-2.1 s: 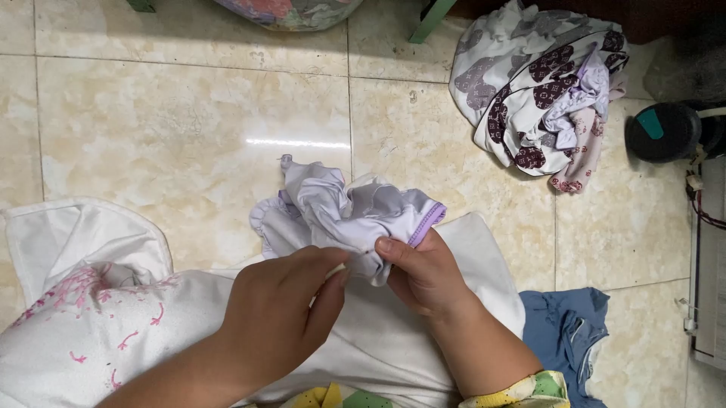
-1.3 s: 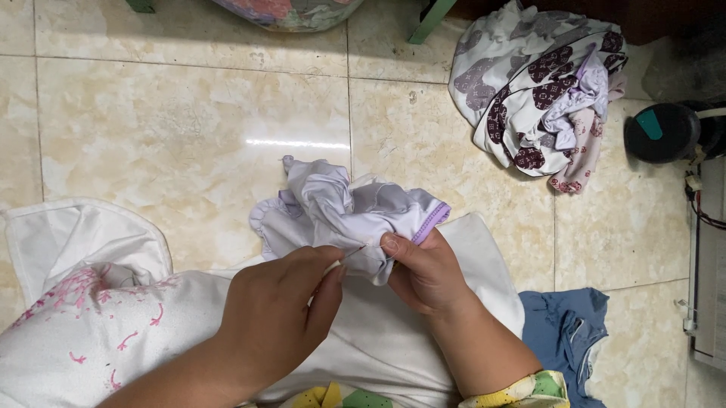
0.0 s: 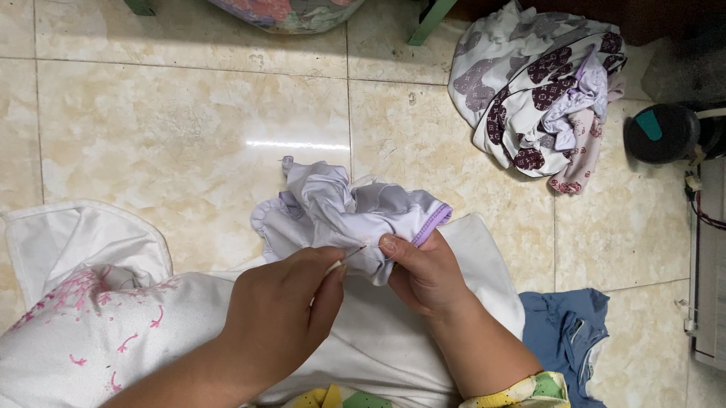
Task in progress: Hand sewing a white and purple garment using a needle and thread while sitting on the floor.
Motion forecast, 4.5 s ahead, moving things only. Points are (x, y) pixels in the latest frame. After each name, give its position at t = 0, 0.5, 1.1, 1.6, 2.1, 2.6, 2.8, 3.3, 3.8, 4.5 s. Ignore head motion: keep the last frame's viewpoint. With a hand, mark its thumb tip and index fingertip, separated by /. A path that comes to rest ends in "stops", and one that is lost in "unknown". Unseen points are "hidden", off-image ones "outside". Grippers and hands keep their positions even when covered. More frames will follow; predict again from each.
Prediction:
white-handled seam ripper: (338, 264) (318, 264) (336, 262) (330, 264) (336, 261) (336, 260) (334, 257) (285, 253) (336, 262) (317, 264)
left hand: (336, 274)/(340, 257) (323, 271)/(326, 251) (334, 272)/(336, 255) (330, 277)/(335, 257) (334, 273)/(338, 253) (336, 270)/(338, 252) (336, 269)/(337, 251) (295, 255)/(307, 237) (335, 272)/(337, 253) (319, 275)/(325, 253)

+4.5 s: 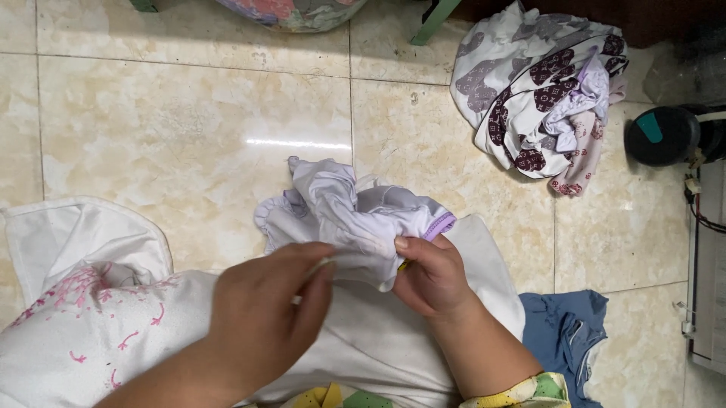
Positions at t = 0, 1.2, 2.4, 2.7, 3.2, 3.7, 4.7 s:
white-handled seam ripper: (323, 263) (335, 261) (332, 260) (333, 261) (336, 261) (316, 246) (340, 264)
left hand: (325, 274)/(331, 252) (334, 272)/(337, 254) (330, 272)/(333, 254) (331, 271)/(334, 256) (332, 271)/(335, 255) (319, 252)/(316, 233) (338, 276)/(343, 261)
right hand: (401, 248)/(376, 224) (405, 250)/(382, 217) (413, 251)/(385, 227) (409, 251)/(384, 219) (407, 252)/(382, 217) (405, 262)/(376, 225) (415, 258)/(385, 222)

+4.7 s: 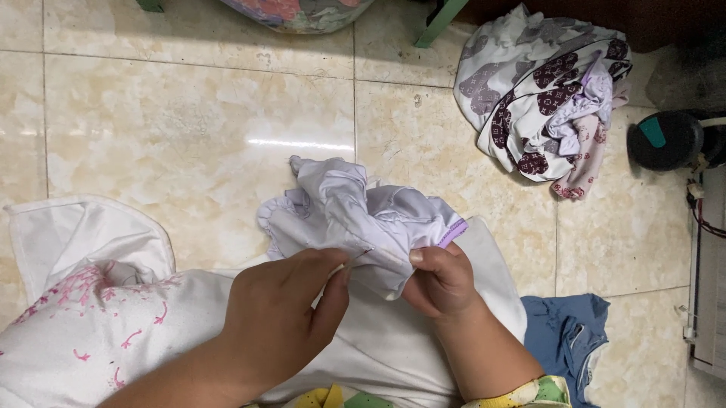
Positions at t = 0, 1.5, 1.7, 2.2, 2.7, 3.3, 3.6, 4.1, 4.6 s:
pale lavender garment with purple trim: (361, 223) (360, 223) (360, 224) (357, 225) (359, 223) (364, 223) (372, 227) (383, 231) (384, 232)
white-handled seam ripper: (340, 266) (340, 264) (335, 260) (329, 269) (336, 270) (326, 249) (350, 283) (361, 293) (360, 289)
left hand: (339, 278)/(344, 263) (338, 276)/(343, 261) (332, 269)/(338, 252) (328, 277)/(332, 259) (331, 277)/(336, 263) (324, 255)/(328, 237) (347, 286)/(353, 271) (358, 298)/(364, 282) (355, 297)/(365, 281)
right hand: (416, 260)/(385, 225) (418, 260)/(390, 232) (412, 265)/(384, 229) (415, 261)/(385, 225) (415, 259)/(387, 219) (417, 256)/(389, 229) (426, 256)/(396, 219) (434, 258)/(406, 219) (433, 259)/(406, 221)

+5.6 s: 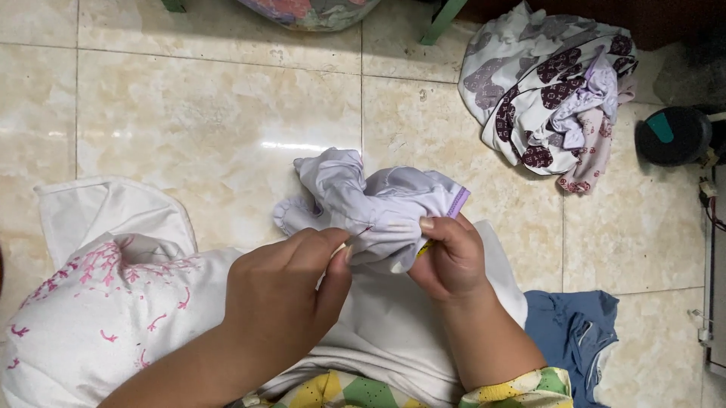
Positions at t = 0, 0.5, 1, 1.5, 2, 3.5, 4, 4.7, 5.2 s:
white-handled seam ripper: (341, 247) (341, 241) (345, 244) (342, 232) (333, 244) (346, 242) (346, 239) (251, 194) (340, 246)
left hand: (340, 254)/(343, 238) (340, 248)/(342, 232) (343, 252)/(347, 234) (339, 235)/(342, 219) (332, 250)/(335, 233) (346, 248)/(347, 232) (345, 244)/(347, 229) (252, 190)/(255, 173) (338, 255)/(340, 234)
right hand: (425, 228)/(403, 194) (425, 228)/(398, 192) (427, 230)/(400, 190) (421, 233)/(393, 193) (426, 230)/(393, 191) (429, 229)/(397, 190) (427, 229)/(397, 192) (419, 234)/(388, 198) (427, 232)/(393, 194)

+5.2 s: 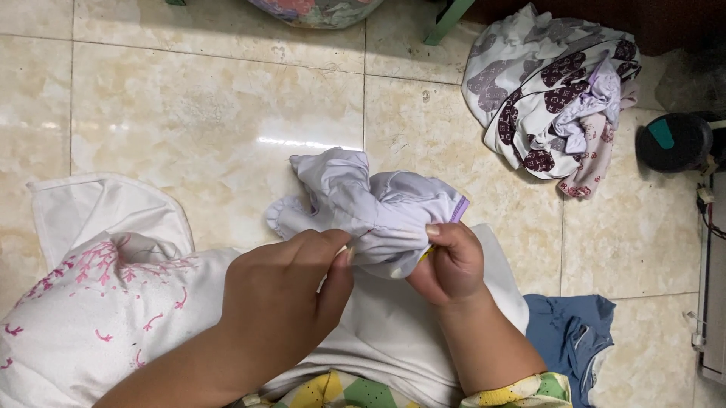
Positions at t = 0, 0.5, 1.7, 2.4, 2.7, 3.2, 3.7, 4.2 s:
white-handled seam ripper: (344, 248) (345, 247) (346, 248) (346, 257) (395, 324) (366, 278) (358, 269) (350, 260)
left hand: (342, 257)/(345, 236) (342, 254)/(347, 236) (344, 256)/(348, 235) (349, 264)/(347, 209) (380, 335)/(400, 317) (366, 277)/(373, 269) (355, 263)/(364, 240) (348, 274)/(356, 252)
right hand: (431, 233)/(397, 195) (431, 236)/(399, 195) (429, 235)/(397, 195) (421, 241)/(391, 202) (435, 230)/(399, 196) (426, 233)/(395, 197) (420, 240)/(390, 222) (431, 233)/(394, 201)

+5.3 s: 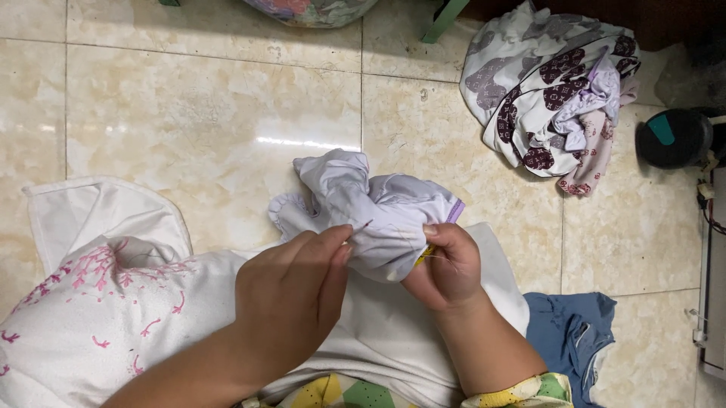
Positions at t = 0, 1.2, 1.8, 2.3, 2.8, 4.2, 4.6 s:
white-handled seam ripper: (345, 243) (259, 239) (344, 245) hidden hidden (342, 245) (344, 252)
left hand: (344, 248)/(346, 227) (255, 242)/(261, 217) (340, 252)/(346, 231) (381, 314)/(393, 273) (358, 291)/(371, 262) (340, 249)/(342, 230) (342, 256)/(347, 242)

